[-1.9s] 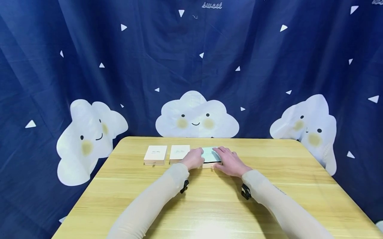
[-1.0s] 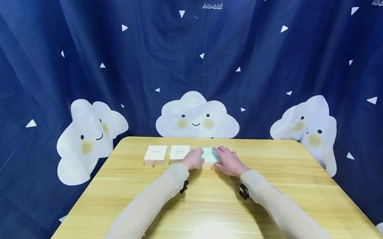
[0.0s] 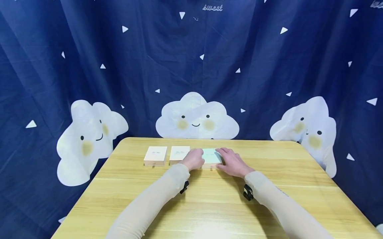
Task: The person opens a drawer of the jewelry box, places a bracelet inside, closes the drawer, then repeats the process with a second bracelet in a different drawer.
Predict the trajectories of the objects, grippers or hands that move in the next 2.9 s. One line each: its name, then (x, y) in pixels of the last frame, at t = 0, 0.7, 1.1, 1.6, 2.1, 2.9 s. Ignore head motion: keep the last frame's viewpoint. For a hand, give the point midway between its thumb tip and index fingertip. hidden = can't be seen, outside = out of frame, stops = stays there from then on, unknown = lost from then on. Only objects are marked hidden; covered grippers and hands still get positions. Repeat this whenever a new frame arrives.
mint green jewelry box with drawer: (211, 158) (211, 158) (211, 157) (208, 156) (206, 155) (204, 155)
left hand: (202, 157) (202, 156) (203, 156) (201, 155) (198, 153) (196, 152)
right hand: (215, 158) (214, 158) (214, 157) (212, 157) (209, 156) (207, 155)

